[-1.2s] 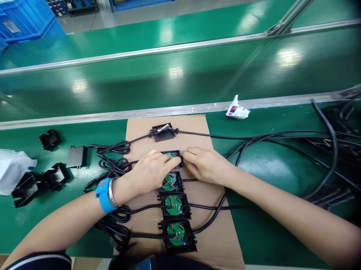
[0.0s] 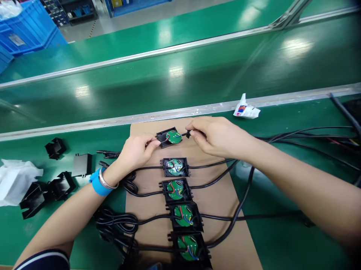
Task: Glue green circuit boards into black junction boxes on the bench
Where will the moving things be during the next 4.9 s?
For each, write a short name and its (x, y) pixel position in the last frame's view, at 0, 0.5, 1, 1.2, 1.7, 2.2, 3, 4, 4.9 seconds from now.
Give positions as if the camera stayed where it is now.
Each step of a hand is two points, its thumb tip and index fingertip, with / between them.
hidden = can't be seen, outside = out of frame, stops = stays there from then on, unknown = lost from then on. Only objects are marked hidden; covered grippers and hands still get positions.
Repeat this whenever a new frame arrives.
black junction box base: (168, 138) (169, 138) (171, 150) (171, 151) (174, 151) (174, 150) (174, 149) (171, 152) (172, 143)
round green circuit board with cables: (174, 137) (169, 137) (171, 150) (171, 151) (173, 152) (175, 149) (174, 148) (171, 152) (172, 143)
bunch of cabled junction boxes with boards: (182, 210) (182, 210) (182, 210) (182, 210) (182, 210) (182, 210) (182, 210) (184, 210) (175, 179)
left hand: (157, 142)/(157, 145) (158, 139)/(156, 141) (157, 149)/(159, 149) (155, 152)/(157, 154) (162, 152)/(166, 150) (170, 159)/(174, 158) (170, 157)/(179, 151) (131, 263)/(143, 220) (123, 188)/(122, 175)
right hand: (194, 131)/(186, 133) (178, 136)/(170, 137) (180, 152)/(173, 152) (181, 157)/(175, 157) (184, 157)/(173, 153) (190, 149)/(190, 153) (188, 148)/(188, 151) (227, 210)/(213, 206) (230, 154)/(219, 150)

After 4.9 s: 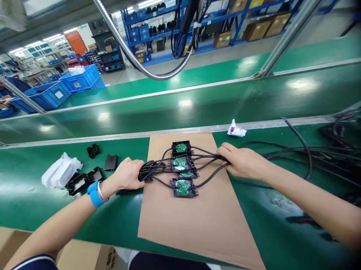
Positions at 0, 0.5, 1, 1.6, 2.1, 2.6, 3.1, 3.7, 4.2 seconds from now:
bunch of cabled junction boxes with boards: (182, 168) (135, 113) (122, 123) (82, 141) stops
empty black junction box: (93, 151) (93, 151) (93, 151) (93, 151) (101, 154) (106, 162) (126, 160) (173, 163) (171, 161)
empty black junction box: (111, 163) (111, 163) (111, 163) (108, 169) (113, 165) (112, 170) (134, 169) (173, 177) (173, 175)
empty black junction box: (96, 176) (96, 176) (96, 176) (96, 176) (96, 176) (96, 176) (131, 185) (179, 195) (175, 191)
empty black junction box: (77, 184) (77, 184) (77, 184) (77, 184) (77, 184) (85, 199) (92, 190) (172, 138) (171, 137)
empty black junction box: hidden hidden hidden hidden (96, 209) (97, 213) (102, 204) (174, 150) (173, 148)
left hand: (142, 179)/(142, 170) (108, 118)/(106, 110) (108, 135)/(106, 131) (104, 211)/(103, 196) (91, 203)/(89, 190) (91, 206)/(96, 203) (96, 198)/(101, 195) (172, 143)/(176, 140) (171, 144)/(170, 141)

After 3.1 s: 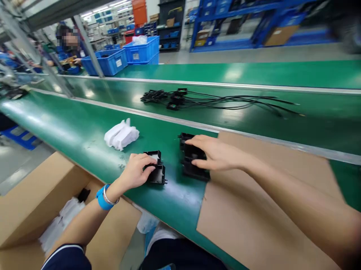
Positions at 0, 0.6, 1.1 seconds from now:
empty black junction box: (188, 141) (250, 166) (244, 163)
empty black junction box: (192, 154) (242, 182) (241, 179)
empty black junction box: (196, 170) (250, 205) (238, 198)
empty black junction box: (153, 157) (262, 137) (261, 135)
empty black junction box: (157, 175) (254, 152) (253, 149)
left hand: (152, 166)/(156, 166) (258, 143)/(260, 141) (255, 144)/(250, 139)
right hand: (193, 161)/(183, 143) (257, 196)/(251, 173) unknown

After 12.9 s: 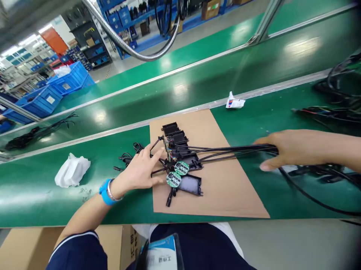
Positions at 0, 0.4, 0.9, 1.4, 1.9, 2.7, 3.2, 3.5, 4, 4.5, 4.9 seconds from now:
bunch of green circuit boards with cables: (177, 171) (184, 176) stops
round green circuit board with cables: (167, 147) (167, 144) (169, 142) (168, 138) (160, 130) (158, 127) (164, 122) (173, 127) stops
round green circuit board with cables: hidden hidden hidden (178, 155) (177, 142) (187, 150) (187, 150) (192, 144) (200, 133) (184, 137) (180, 138)
left hand: (159, 176)/(162, 146) (157, 142)/(158, 142) (169, 150)/(165, 151) (170, 146)/(166, 145) (159, 131)/(157, 132) (139, 133)/(138, 131) (161, 132)/(160, 128) (193, 137)/(189, 132) (176, 146)/(186, 140) (165, 149)/(173, 142) (167, 146)/(169, 141)
right hand: (254, 160)/(253, 142) (165, 136)/(163, 138) (167, 146)/(166, 137) (175, 142)/(172, 140) (178, 138)/(174, 138) (197, 116)/(204, 116) (192, 120)/(197, 123) (202, 134)/(211, 129) (220, 119)/(229, 122) (214, 121)/(213, 125) (188, 138)/(182, 136)

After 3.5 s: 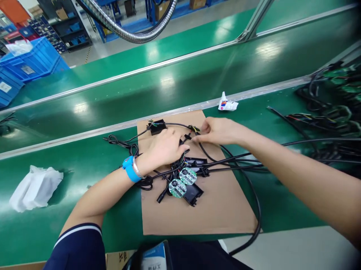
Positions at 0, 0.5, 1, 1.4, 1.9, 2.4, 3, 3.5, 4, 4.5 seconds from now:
empty black junction box: (162, 146) (162, 146) (162, 146) (162, 146) (162, 146) (162, 146) (162, 146) (162, 146) (152, 145) (168, 141)
round green circuit board with cables: (183, 149) (191, 138) (175, 143) (171, 144) (180, 132) (178, 140) (178, 141) (161, 148) (161, 145) (168, 142)
left hand: (185, 145)/(181, 137) (167, 154)/(177, 147) (155, 160)/(164, 150) (157, 156)/(158, 149) (162, 190)/(151, 197) (156, 164)/(156, 166) (116, 158)/(124, 156) (113, 163)/(116, 163) (151, 156)/(150, 143) (152, 148)/(157, 145)
right hand: (193, 140)/(202, 134) (212, 123)/(220, 126) (205, 125)/(204, 129) (179, 145)/(172, 142) (187, 134)/(184, 129) (182, 145)/(183, 133) (179, 151)/(186, 148) (178, 141)/(174, 143) (177, 140)/(170, 143) (186, 138)/(179, 140)

